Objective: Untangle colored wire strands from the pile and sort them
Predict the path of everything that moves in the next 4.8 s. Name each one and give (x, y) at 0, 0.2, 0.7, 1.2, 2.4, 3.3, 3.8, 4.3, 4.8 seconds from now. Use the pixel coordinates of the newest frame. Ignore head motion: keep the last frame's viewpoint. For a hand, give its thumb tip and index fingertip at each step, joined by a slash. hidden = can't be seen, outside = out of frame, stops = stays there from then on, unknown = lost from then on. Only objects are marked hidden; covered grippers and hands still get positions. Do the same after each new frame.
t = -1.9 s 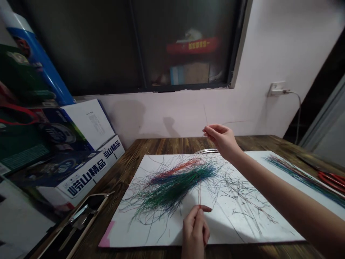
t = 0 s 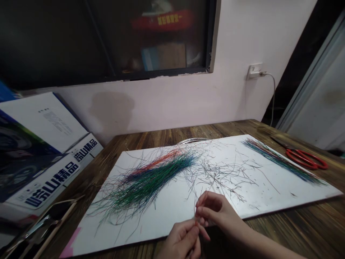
bundle of orange wire strands: (195, 214) (194, 213) (194, 214) (197, 216) (197, 218) (195, 216) (195, 215) (196, 218) (199, 226)
left hand: (203, 224)/(208, 242) (197, 217)/(203, 236) (199, 221)/(202, 240) (200, 222)/(203, 239) (200, 224)/(203, 242) (200, 221)/(199, 239) (199, 222)/(200, 238) (203, 225)/(200, 239) (202, 230)/(205, 248)
right hand: (196, 211)/(199, 211) (203, 202)/(204, 179) (211, 195)/(213, 171) (205, 208)/(204, 181) (205, 217)/(199, 188) (203, 225)/(198, 193) (206, 218)/(200, 186) (204, 224)/(196, 194) (208, 232)/(190, 212)

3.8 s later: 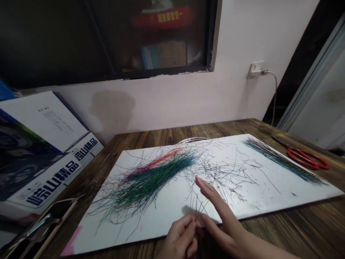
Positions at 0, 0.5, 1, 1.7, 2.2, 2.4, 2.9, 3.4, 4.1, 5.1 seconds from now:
bundle of orange wire strands: (195, 214) (196, 218) (199, 225) (198, 228) (205, 240) (205, 234) (204, 218) (203, 213) (205, 220) (175, 203)
left hand: (199, 221)/(200, 237) (203, 224)/(200, 238) (203, 230)/(205, 247) (198, 224)/(204, 253) (203, 237)/outside (202, 231)/outside (204, 234)/(220, 256) (197, 221)/(199, 250) (208, 243)/outside (184, 203)/(189, 212)
right hand: (206, 217)/(201, 186) (204, 224)/(196, 193) (208, 232)/(190, 211) (202, 224)/(203, 223) (210, 226)/(210, 226) (209, 226)/(209, 223) (209, 196)/(210, 196) (214, 183)/(211, 187) (214, 183)/(208, 180) (193, 229)/(193, 243)

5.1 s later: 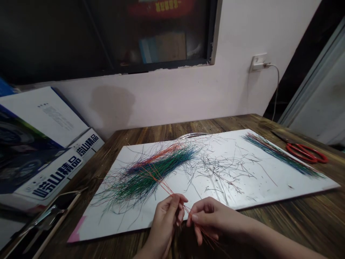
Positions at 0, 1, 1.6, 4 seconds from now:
bundle of orange wire strands: (174, 195) (117, 199) hidden (23, 152)
red-handled scissors: (296, 147) (296, 147) (294, 144) (197, 174)
left hand: (182, 194)/(187, 202) (149, 194)/(160, 197) (139, 138)/(163, 152) (112, 138)/(137, 145)
right hand: (190, 218)/(190, 230) (254, 172)/(248, 170) (287, 150)/(287, 150) (192, 181)/(191, 188)

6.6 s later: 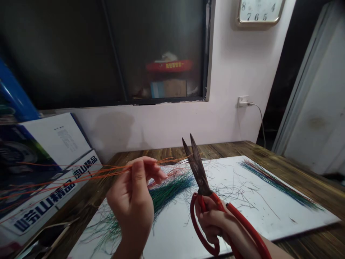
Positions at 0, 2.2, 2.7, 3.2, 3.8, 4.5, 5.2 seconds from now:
bundle of orange wire strands: (111, 171) (148, 162) (171, 176) (179, 192) (174, 192) (155, 163) (154, 163)
red-handled scissors: (208, 198) (231, 204) (342, 194) (320, 198) (323, 203) stops
left hand: (141, 160)/(155, 163) (158, 168)/(158, 182) (174, 185)/(168, 203) (184, 195)/(175, 213) (173, 203)/(170, 223) (152, 171)/(155, 178) (151, 169)/(155, 179)
right hand: (204, 217)/(213, 227) (218, 206)/(226, 220) (340, 199)/outside (319, 192)/(335, 205) (177, 182)/(177, 183) (178, 198)/(177, 203) (174, 208)/(164, 212)

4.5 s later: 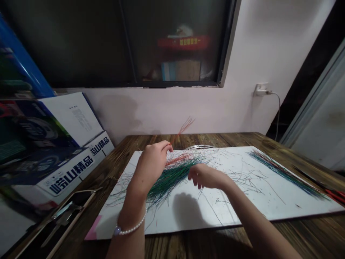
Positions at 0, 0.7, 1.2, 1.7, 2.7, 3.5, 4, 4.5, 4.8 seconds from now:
bundle of orange wire strands: (174, 142) (173, 142) (171, 143) (167, 140) (190, 142) (215, 155) (220, 156) (217, 159) (217, 158)
left hand: (171, 149)/(173, 156) (170, 147)/(174, 156) (171, 147)/(172, 157) (167, 144)/(169, 153) (190, 145)/(193, 149) (215, 157)/(214, 164) (215, 162)/(222, 163) (213, 164)/(213, 164) (214, 162)/(213, 165)
right hand: (191, 176)/(190, 181) (185, 185)/(175, 188) (183, 186)/(179, 188) (177, 189)/(173, 192) (201, 171)/(208, 166) (217, 158)/(217, 157) (222, 156)/(223, 153) stops

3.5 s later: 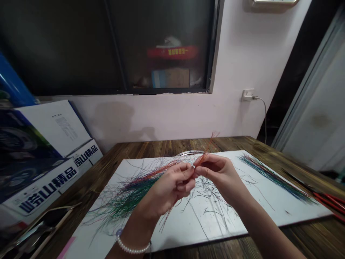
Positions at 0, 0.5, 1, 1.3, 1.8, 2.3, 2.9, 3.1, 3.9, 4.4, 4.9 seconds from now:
left hand: (195, 169)/(194, 177) (194, 174)/(201, 176) (191, 177)/(192, 177) (193, 174)/(192, 178) (194, 175)/(192, 181) (194, 176)/(192, 183) (190, 180)/(188, 185) (187, 181)/(186, 188) (181, 184)/(182, 190) (184, 183)/(192, 185) (193, 178)/(191, 184)
right hand: (195, 170)/(196, 169) (201, 168)/(202, 165) (201, 169)/(201, 167) stops

